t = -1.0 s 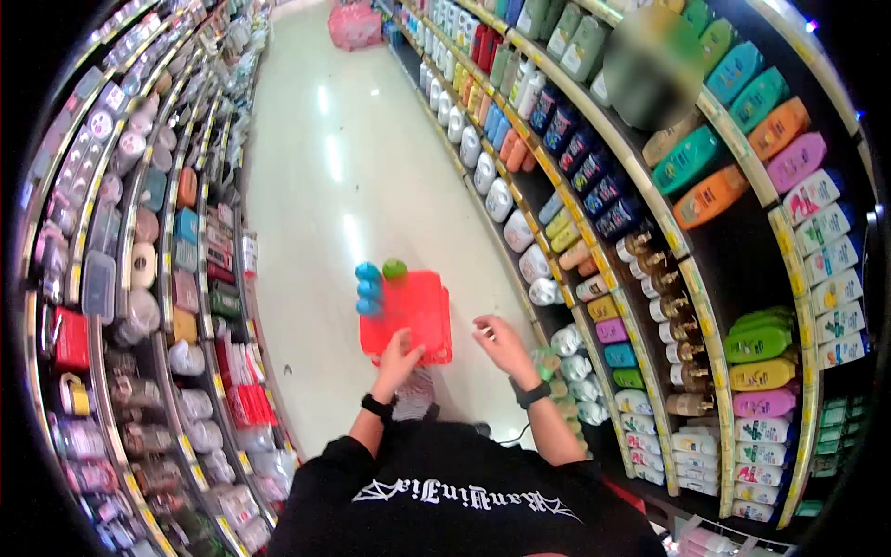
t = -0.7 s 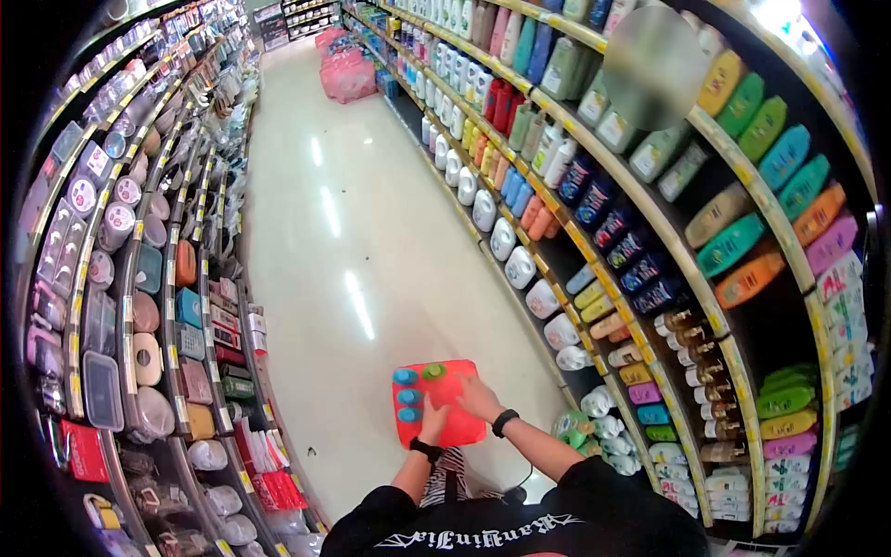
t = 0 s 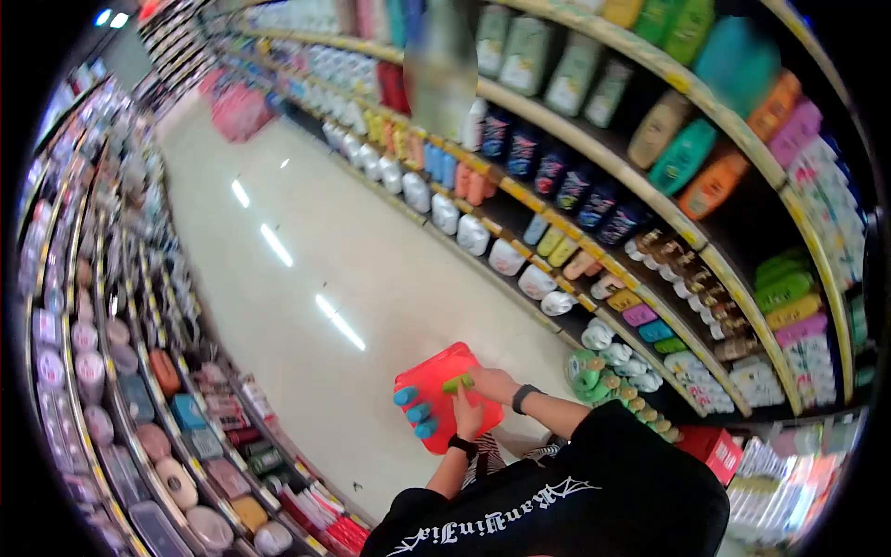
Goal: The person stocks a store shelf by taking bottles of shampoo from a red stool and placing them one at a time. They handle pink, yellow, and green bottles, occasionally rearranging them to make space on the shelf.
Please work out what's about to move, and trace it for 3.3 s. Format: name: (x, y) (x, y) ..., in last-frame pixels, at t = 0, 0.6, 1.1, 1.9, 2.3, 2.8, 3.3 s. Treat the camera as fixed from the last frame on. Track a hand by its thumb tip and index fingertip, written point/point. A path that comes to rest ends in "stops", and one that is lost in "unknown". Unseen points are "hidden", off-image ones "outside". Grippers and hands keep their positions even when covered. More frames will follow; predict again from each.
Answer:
green shampoo bottle: (458, 383) (688, 350) (766, 297) (775, 269) stops
left hand: (484, 400)/(456, 377) (671, 364)/(666, 342) (760, 309)/(760, 280) (761, 286)/(758, 257) (650, 351)/(645, 333) (515, 429)/(497, 418) (534, 466)/(533, 449)
right hand: (470, 383)/(473, 375) (710, 365)/(719, 341) (760, 322)/(772, 306) (754, 309)/(767, 293) (717, 313)/(723, 297) (605, 376)/(599, 368) (626, 431)/(635, 414)

